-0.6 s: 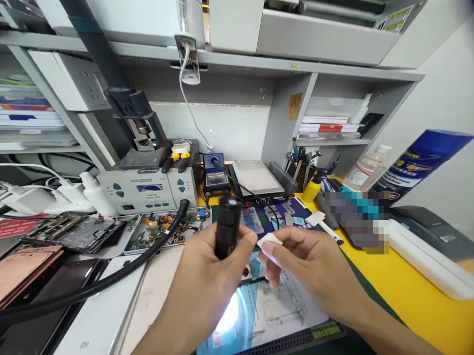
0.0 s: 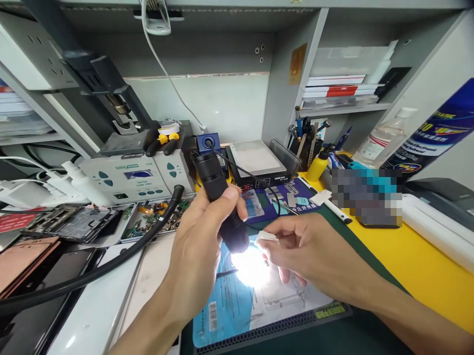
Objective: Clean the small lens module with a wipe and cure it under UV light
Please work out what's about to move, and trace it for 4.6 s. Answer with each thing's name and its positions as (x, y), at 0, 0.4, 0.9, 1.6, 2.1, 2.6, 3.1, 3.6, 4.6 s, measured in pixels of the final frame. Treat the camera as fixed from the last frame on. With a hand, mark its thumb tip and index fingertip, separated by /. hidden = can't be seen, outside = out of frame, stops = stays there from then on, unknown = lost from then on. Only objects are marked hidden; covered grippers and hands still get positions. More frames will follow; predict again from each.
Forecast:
small black flashlight: (221, 202) (213, 202) (213, 200) (204, 195) (205, 189) (203, 189) (203, 188) (202, 187) (202, 183)
small white wipe: (267, 238) (261, 243) (258, 240) (254, 248) (254, 251) (256, 250) (255, 251) (257, 251) hidden
left hand: (236, 186)/(246, 195) (225, 187)/(235, 197) (226, 187)/(236, 198) (215, 187)/(222, 210) (207, 172)/(215, 183) (216, 188)/(224, 210) (214, 188)/(225, 207) (213, 187)/(224, 205) (214, 186)/(228, 205)
right hand: (260, 243)/(264, 258) (258, 245)/(257, 263) (251, 243)/(252, 250) (254, 254)/(250, 253) (255, 255)/(250, 256) (257, 255)/(250, 255) (257, 255)/(250, 255) (256, 256)/(249, 256) (258, 256)/(247, 258)

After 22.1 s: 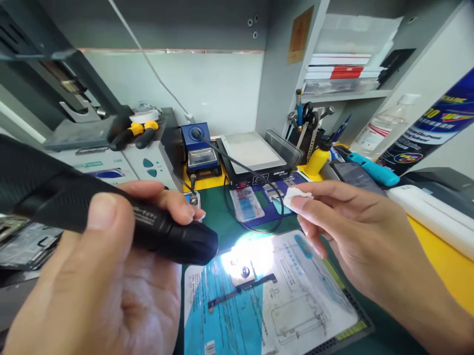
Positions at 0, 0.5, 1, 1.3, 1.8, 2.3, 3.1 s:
small white wipe: (295, 198) (322, 182) (338, 161) (328, 172) (350, 169) hidden (336, 149)
left hand: (116, 195)/(165, 196) (159, 213)/(179, 195) unknown
right hand: (293, 199)/(288, 196) (326, 176)/(318, 161) (342, 155)/(333, 157) (332, 164)/(326, 163) (354, 163)/(331, 168) unknown

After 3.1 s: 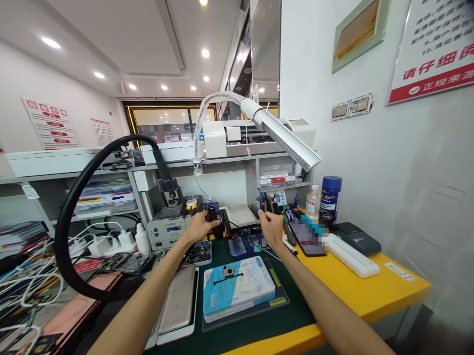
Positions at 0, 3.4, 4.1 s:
large black UV flashlight with white label: hidden (63, 306) (217, 224)
left hand: (219, 221)/(216, 221) (76, 263)/(67, 270) (224, 209)/(208, 212)
right hand: (256, 207)/(256, 208) (182, 294)/(184, 274) (218, 236)/(221, 236)

